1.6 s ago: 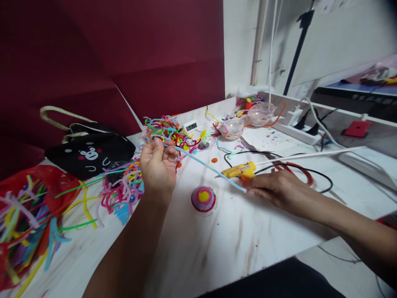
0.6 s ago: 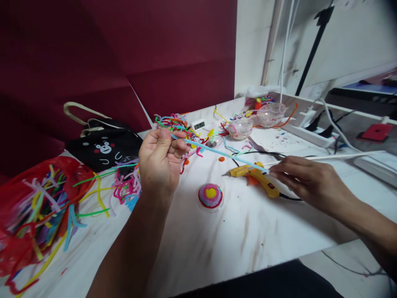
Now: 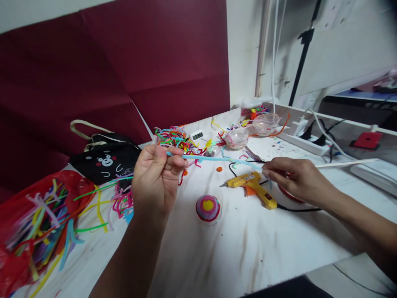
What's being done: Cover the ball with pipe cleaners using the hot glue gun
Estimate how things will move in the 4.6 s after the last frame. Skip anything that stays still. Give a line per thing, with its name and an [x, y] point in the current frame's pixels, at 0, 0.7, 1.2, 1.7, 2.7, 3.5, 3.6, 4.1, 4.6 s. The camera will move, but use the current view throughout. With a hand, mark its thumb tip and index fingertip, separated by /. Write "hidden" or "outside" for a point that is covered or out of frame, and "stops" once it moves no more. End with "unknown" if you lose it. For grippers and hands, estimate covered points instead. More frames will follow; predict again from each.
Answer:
clear ball with colorful pipe cleaner rings: [208, 209] [208, 209] [209, 208] [209, 208] [200, 196] stops
long light blue pipe cleaner: [217, 159] [243, 180] [271, 218] [263, 222] stops
yellow hot glue gun: [250, 182] [250, 182] [250, 182] [250, 181] [246, 157] [247, 186] stops
left hand: [162, 141]/[161, 154] [194, 132]/[192, 157] [218, 224]/[211, 193] [213, 220]/[212, 198] [212, 204]/[199, 180] [209, 201]/[202, 181] stops
right hand: [264, 172]/[260, 177] [243, 182]/[245, 191] [237, 199]/[261, 209] [259, 193]/[267, 194] [243, 177]/[258, 168] [246, 199]/[246, 194] [247, 201]/[247, 196] stops

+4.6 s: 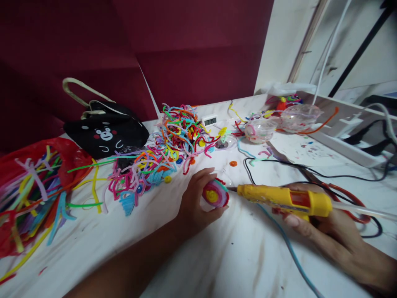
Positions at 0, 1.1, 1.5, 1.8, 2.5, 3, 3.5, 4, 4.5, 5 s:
yellow hot glue gun: [288, 199] [290, 202] [292, 202] [292, 204] [295, 203] [296, 204] [293, 211] [296, 207] [300, 210] [299, 212]
left hand: [222, 203]/[218, 176] [224, 204]/[217, 176] [225, 206]/[218, 177] [226, 205]/[214, 174] [228, 210]/[217, 177] [229, 212]/[217, 177] [228, 208]/[212, 174] [230, 216]/[219, 178] stops
right hand: [280, 214]/[276, 203] [282, 217]/[283, 211] [281, 220]/[281, 212] [282, 223]/[283, 208] [285, 230]/[285, 206] [285, 229]/[287, 210] [286, 228]/[284, 212] [285, 230]/[288, 206] [286, 235]/[287, 211] [287, 239]/[285, 213]

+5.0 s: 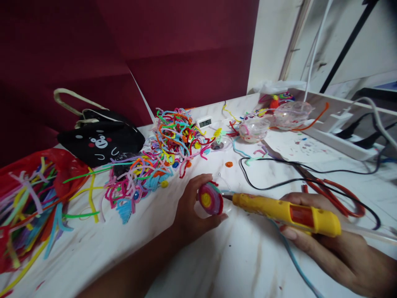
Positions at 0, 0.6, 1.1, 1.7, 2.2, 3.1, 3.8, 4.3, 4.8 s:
clear ball with colorful pipe cleaner rings: [210, 199] [210, 197] [205, 193] [202, 187] [203, 189] [210, 197] [210, 198] stops
long light blue pipe cleaner: [283, 237] [283, 237] [283, 237] [283, 237] [295, 253] [292, 259] [293, 269] stops
yellow hot glue gun: [288, 214] [286, 203] [280, 180] [278, 175] stops
left hand: [226, 217]/[210, 179] [225, 213]/[209, 178] [220, 205]/[205, 175] [218, 198]/[201, 172] [218, 200]/[201, 172] [220, 207]/[210, 179] [221, 208]/[211, 180] [220, 208]/[212, 181] [221, 207]/[215, 183]
right hand: [281, 239]/[277, 214] [279, 221]/[276, 203] [274, 197]/[275, 193] [285, 172]/[289, 176] [237, 194]/[235, 195] [245, 194]/[241, 201] [243, 202]/[235, 206] [243, 203]/[230, 208] [242, 205]/[225, 202]

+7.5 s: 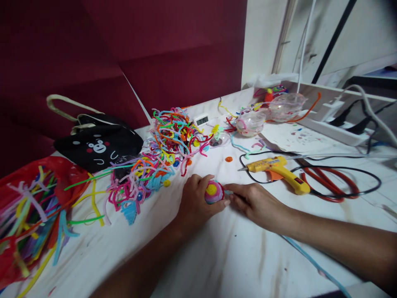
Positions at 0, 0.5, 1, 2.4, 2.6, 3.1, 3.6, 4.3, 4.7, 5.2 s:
long light blue pipe cleaner: hidden [288, 237] hidden [268, 226] [268, 228] [271, 233] [279, 241] [292, 254] [301, 263] [297, 254]
left hand: [223, 199]/[214, 178] [218, 200]/[216, 184] [217, 200]/[215, 185] [219, 202]/[213, 187] [220, 202]/[213, 187] [223, 211]/[213, 188] [217, 216]/[214, 188] [217, 202]/[210, 176] [218, 201]/[207, 176] [217, 197]/[204, 175]

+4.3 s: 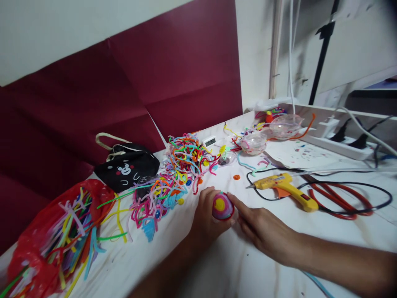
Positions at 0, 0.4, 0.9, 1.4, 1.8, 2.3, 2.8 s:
long light blue pipe cleaner: [307, 274] [314, 281] [304, 268] [289, 244] [288, 238] [290, 242] [286, 235]
yellow hot glue gun: [281, 183] [281, 183] [281, 183] [272, 183] [282, 183] [284, 182] [295, 160]
left hand: [229, 219]/[220, 193] [230, 218]/[217, 193] [228, 214]/[215, 192] [230, 213]/[214, 192] stops
right hand: [239, 221]/[222, 195] [239, 223]/[219, 194] [239, 217]/[222, 200] [270, 182]/[265, 186] [293, 194]/[302, 199] [283, 186]/[297, 194] [300, 170]/[305, 175]

